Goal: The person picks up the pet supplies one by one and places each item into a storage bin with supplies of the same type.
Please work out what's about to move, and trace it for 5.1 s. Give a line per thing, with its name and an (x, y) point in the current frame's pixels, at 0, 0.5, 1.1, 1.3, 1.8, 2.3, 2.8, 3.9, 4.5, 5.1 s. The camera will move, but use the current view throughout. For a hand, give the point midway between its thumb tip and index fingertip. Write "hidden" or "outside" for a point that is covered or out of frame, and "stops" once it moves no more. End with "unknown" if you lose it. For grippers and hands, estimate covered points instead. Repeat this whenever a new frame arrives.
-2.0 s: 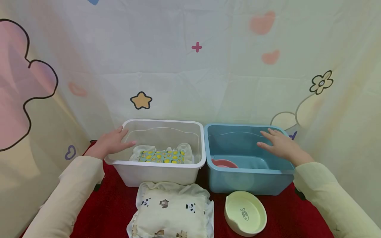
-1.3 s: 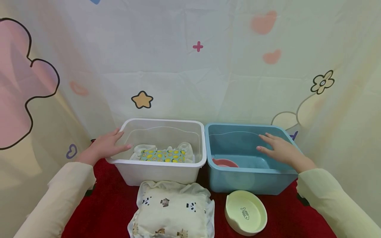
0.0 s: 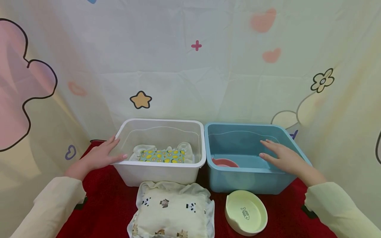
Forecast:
right hand: (257, 147) (258, 150) (258, 154) (258, 155) (257, 158) (257, 161) (255, 165) (248, 173) (244, 179) (244, 185)

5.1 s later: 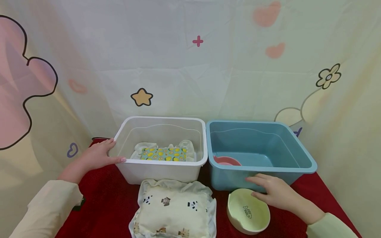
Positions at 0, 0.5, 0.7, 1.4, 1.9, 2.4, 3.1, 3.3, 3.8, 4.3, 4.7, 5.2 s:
right hand: (247, 184) (246, 188) (247, 188) (247, 190) (249, 191) (251, 192) (252, 193) (252, 193) (252, 194) stops

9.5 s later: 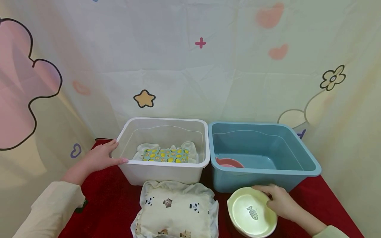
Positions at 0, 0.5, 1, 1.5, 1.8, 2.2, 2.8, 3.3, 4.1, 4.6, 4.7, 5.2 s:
pale yellow pet bowl with fish print: (252, 212) (252, 212) (253, 211) (253, 210) (253, 210) (254, 208) (254, 206) (254, 202) (256, 198) (257, 197) stops
right hand: (257, 190) (256, 190) (255, 190) (255, 187) (255, 187) (255, 184) (255, 182) (255, 178) (257, 172) (258, 171) (258, 170) (258, 168)

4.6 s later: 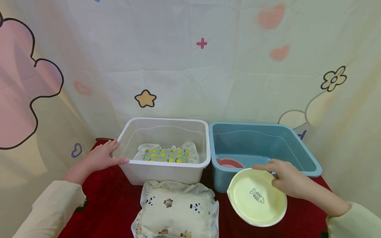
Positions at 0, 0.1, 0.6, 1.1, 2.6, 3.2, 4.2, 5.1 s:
pale yellow pet bowl with fish print: (258, 197) (258, 196) (258, 195) (259, 189) (260, 173) (258, 168) (260, 160) (259, 152)
right hand: (258, 171) (259, 170) (259, 168) (261, 163) (262, 149) (261, 145) (259, 138) (258, 132)

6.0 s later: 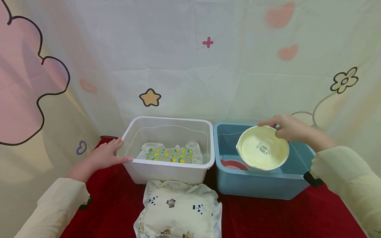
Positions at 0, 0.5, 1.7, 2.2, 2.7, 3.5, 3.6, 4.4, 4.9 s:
pale yellow pet bowl with fish print: (263, 149) (260, 145) (260, 142) (260, 142) (262, 142) (265, 142) (265, 142) (269, 144) (268, 145)
right hand: (264, 129) (263, 126) (262, 125) (262, 125) (265, 125) (268, 126) (269, 126) (272, 129) (272, 129)

